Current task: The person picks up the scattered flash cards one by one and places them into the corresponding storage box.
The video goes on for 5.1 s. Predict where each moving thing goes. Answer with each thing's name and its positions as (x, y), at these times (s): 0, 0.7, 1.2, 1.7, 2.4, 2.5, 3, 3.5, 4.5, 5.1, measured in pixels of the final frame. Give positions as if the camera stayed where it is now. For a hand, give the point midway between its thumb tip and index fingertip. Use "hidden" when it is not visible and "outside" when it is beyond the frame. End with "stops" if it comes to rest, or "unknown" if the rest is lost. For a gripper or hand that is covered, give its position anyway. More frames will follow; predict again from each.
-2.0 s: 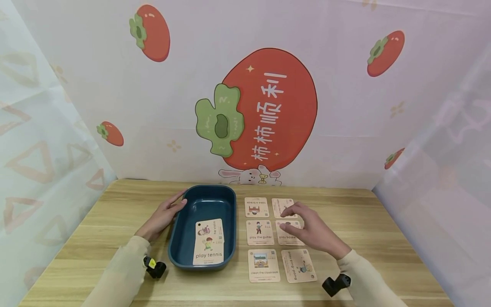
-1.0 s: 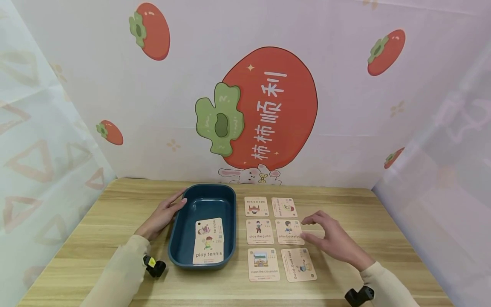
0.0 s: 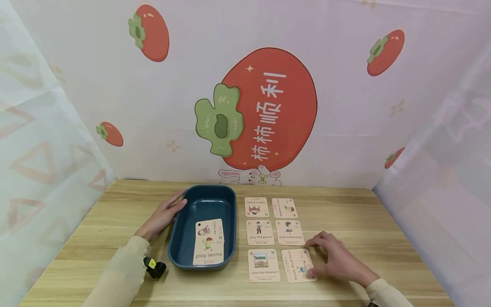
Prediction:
flash card with a small blue cartoon figure: (298, 265) (298, 265) (298, 265) (300, 264) (302, 260) (302, 258) (301, 255) (302, 253) (297, 229) (288, 221)
right hand: (305, 262) (306, 266) (306, 267) (309, 267) (313, 258) (314, 257) (314, 250) (314, 246) (311, 225) (302, 217)

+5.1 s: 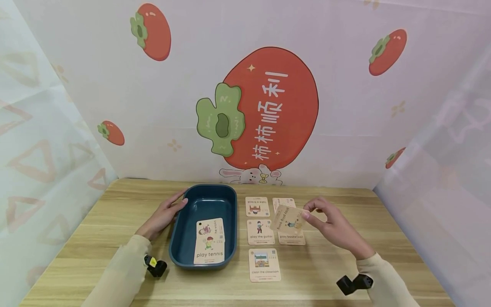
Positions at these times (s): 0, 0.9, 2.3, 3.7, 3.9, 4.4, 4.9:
flash card with a small blue cartoon figure: (289, 220) (268, 212) (229, 211) (220, 225) (219, 227) (218, 233) (215, 240)
right hand: (303, 216) (282, 210) (243, 207) (231, 220) (230, 223) stops

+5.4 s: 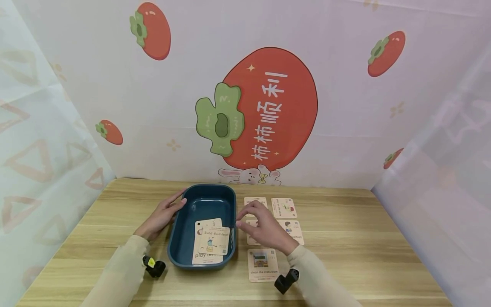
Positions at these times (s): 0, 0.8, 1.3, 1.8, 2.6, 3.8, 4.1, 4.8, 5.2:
right hand: (236, 224) (266, 225) (274, 230) (272, 247) (270, 268) (271, 268) (272, 268) (275, 260) (274, 254)

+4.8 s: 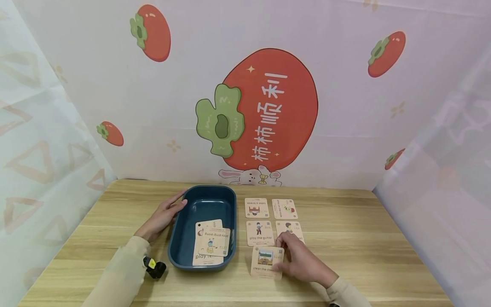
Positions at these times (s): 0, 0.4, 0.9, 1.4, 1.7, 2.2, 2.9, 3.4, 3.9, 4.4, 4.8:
"clean the classroom" flash card: (267, 262) (266, 258) (266, 257) (268, 239) (268, 231) (256, 224) (230, 223) (222, 227) (222, 233) (221, 236) (219, 241)
right hand: (276, 261) (274, 256) (275, 253) (277, 237) (277, 229) (263, 223) (238, 219) (231, 222) (229, 229) stops

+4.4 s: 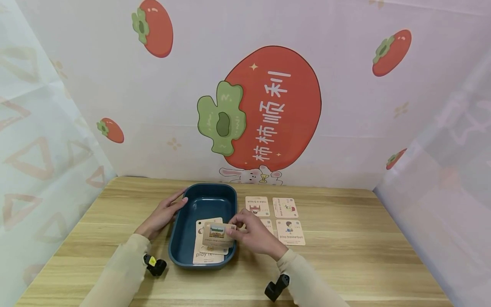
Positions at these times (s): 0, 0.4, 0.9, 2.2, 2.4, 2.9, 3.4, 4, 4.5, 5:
"clean the classroom" flash card: (219, 235) (217, 240) (212, 244) stops
right hand: (226, 233) (227, 231) (227, 230) (272, 229) (280, 228) (295, 225) (298, 226) (294, 230) stops

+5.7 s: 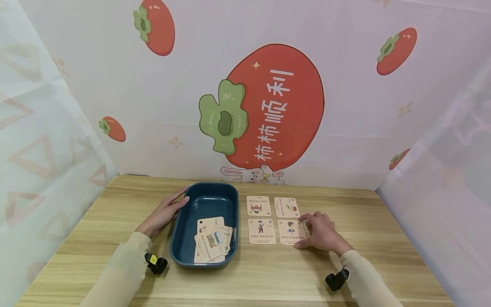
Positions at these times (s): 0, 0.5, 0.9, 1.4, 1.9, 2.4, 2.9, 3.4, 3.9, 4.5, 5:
"play basketball" flash card: (292, 232) (292, 232) (294, 233) (296, 229) (296, 226) (296, 214) (294, 207) (278, 206) (254, 207) (228, 210) (221, 212)
right hand: (297, 235) (299, 234) (304, 232) (305, 229) (306, 223) (306, 214) (305, 206) (289, 206) (265, 207) (241, 207) (232, 210)

